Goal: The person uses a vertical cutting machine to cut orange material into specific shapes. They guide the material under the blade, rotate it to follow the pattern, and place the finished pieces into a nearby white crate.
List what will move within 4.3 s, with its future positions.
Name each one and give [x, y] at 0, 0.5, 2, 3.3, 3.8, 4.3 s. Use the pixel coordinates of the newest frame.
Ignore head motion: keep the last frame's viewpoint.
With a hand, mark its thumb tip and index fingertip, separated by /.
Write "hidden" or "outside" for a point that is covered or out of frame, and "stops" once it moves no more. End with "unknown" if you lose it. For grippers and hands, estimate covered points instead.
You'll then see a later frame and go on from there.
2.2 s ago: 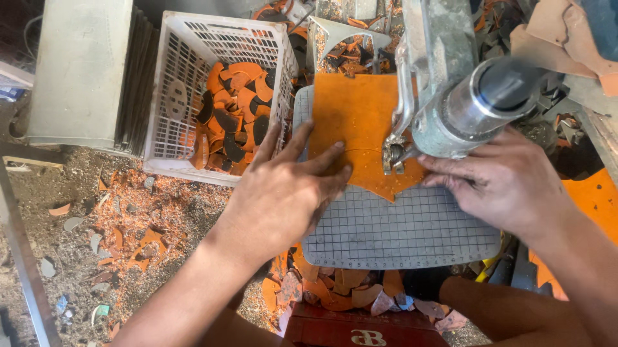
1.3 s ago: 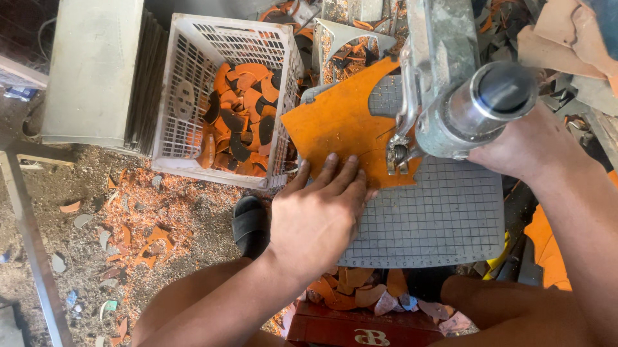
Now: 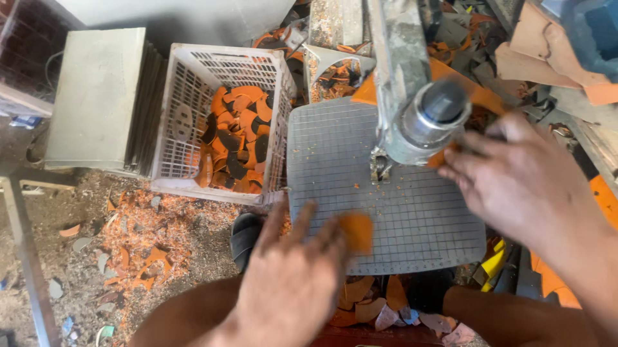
orange sheet: [454, 89] [491, 210] [422, 192] [422, 189] stops
left hand: [343, 252]/[337, 234] [416, 284]/[399, 224] [374, 218]/[355, 208] [368, 201]/[356, 185] [371, 206]/[353, 193] [369, 199]/[352, 187]
right hand: [461, 179]/[457, 169] [478, 230]/[468, 163] [470, 203]/[429, 177] [453, 222]/[437, 180] [452, 221]/[428, 175] [452, 218]/[440, 190]

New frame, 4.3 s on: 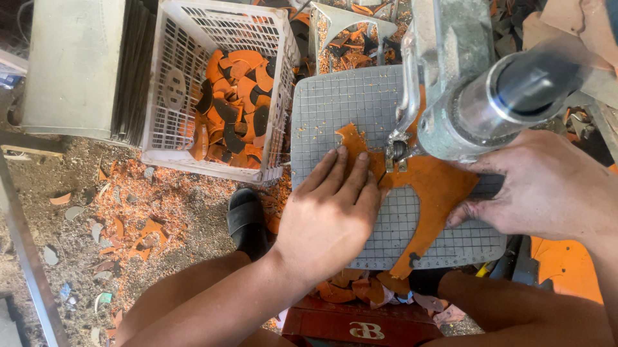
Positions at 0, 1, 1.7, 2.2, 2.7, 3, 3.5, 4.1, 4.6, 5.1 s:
orange sheet: [432, 181] [413, 186] [428, 186] [400, 229] [403, 218] [402, 214] [401, 205] [396, 187] [389, 174] [383, 150]
left hand: [381, 194]/[363, 179] [372, 155]/[359, 133] [370, 229]/[365, 193] [408, 303]/[351, 222] [404, 277]/[354, 205] [402, 271]/[356, 202] [403, 258]/[356, 187] [390, 230]/[354, 158] [387, 209]/[359, 135] [371, 188]/[365, 126]
right hand: [465, 212]/[454, 181] [401, 219]/[443, 160] [441, 255]/[457, 187] [455, 277]/[440, 241] [452, 271]/[439, 233] [457, 266]/[442, 230] [458, 253]/[444, 221] [443, 230]/[435, 198] [426, 211]/[427, 180] [412, 197]/[422, 170]

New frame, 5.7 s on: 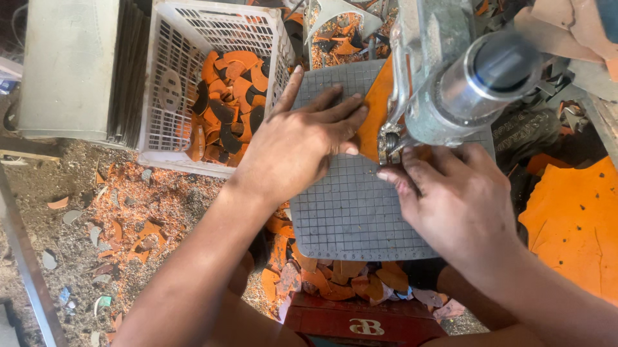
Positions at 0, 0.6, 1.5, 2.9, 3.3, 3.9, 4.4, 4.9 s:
orange sheet: [375, 125] [400, 155] [420, 160] [428, 157] [441, 150] hidden hidden hidden
left hand: [351, 146]/[365, 114] [365, 141]/[361, 121] [371, 125]/[359, 115] [364, 168]/[370, 161] [358, 155]/[373, 146] [353, 124]/[370, 96] [304, 129]/[309, 102] [193, 225]/[185, 195]
right hand: [394, 179]/[406, 166] [436, 168]/[423, 162] [408, 194]/[421, 145] [410, 181]/[428, 127] [409, 165]/[422, 118] [439, 152]/[437, 156] [517, 262]/[501, 227] [403, 144]/[416, 129]

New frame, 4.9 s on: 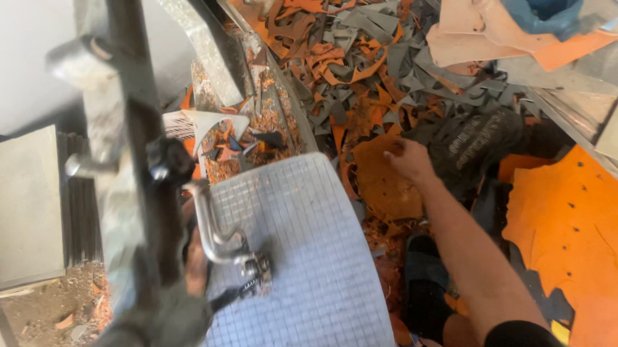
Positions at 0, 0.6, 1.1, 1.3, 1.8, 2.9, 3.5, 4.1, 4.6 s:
orange sheet with narrow tail: [386, 178] [408, 189] [418, 239] [373, 273] [326, 235] [329, 148] [329, 150] [324, 158] [324, 165]
left hand: [184, 224]/[177, 198] [223, 250]/[215, 223] [273, 214]/[277, 208] [333, 300]/[361, 292] [318, 256]/[333, 234] [305, 169]/[324, 149] [311, 172]/[318, 153] [314, 178]/[318, 146] [313, 184]/[318, 156]
right hand: [384, 153]/[396, 140] [385, 142]/[396, 135] [443, 207]/[426, 202] [398, 252]/[384, 237] [387, 265]/[377, 250] [375, 180]/[371, 168] [385, 162]/[374, 157] [377, 138]/[377, 132] [370, 128]/[371, 122]

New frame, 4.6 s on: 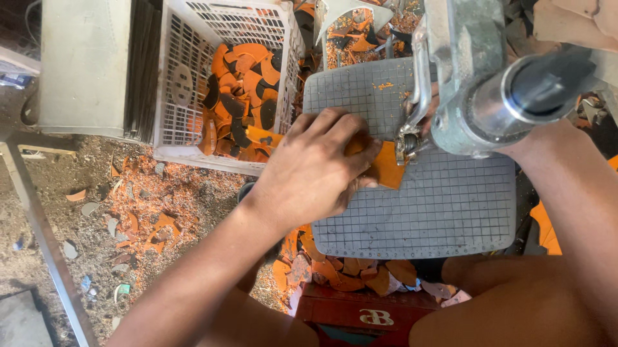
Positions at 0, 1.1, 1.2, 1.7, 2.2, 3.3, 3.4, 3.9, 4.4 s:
orange sheet with narrow tail: [377, 160] [398, 219] [398, 220] [387, 219] [387, 206] [395, 192] [395, 189] [392, 181] [393, 178]
left hand: [361, 181]/[369, 149] [401, 263]/[381, 216] [390, 270]/[387, 229] [334, 248]/[354, 232] [335, 230]/[355, 213] [352, 210]/[368, 191] [352, 205]/[368, 188] [359, 199]/[367, 179] [358, 193]/[367, 171]
right hand: [426, 116]/[429, 109] [439, 251]/[422, 225] [441, 244]/[422, 222] [435, 206]/[425, 194] [432, 192]/[424, 184] [448, 161]/[455, 151] [442, 154]/[450, 147] [442, 145]/[447, 131] [397, 244]/[407, 204]

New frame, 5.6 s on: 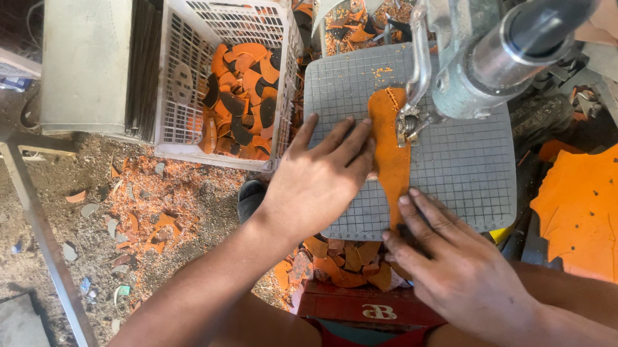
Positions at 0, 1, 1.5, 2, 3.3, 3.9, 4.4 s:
orange sheet with narrow tail: [391, 149] [384, 133] [381, 132] [383, 138] [382, 144] [375, 122] [385, 66]
left hand: [356, 168]/[361, 145] [379, 164]/[364, 148] [391, 167]/[367, 146] [359, 146]/[356, 128] [378, 172]/[372, 143] [376, 154]/[373, 128] [375, 93]/[371, 72]
right hand: [414, 266]/[394, 233] [455, 232]/[426, 211] [476, 209]/[447, 193] [438, 171]/[432, 160] [457, 105]/[456, 96] [454, 83]/[459, 84] [443, 51]/[448, 29]

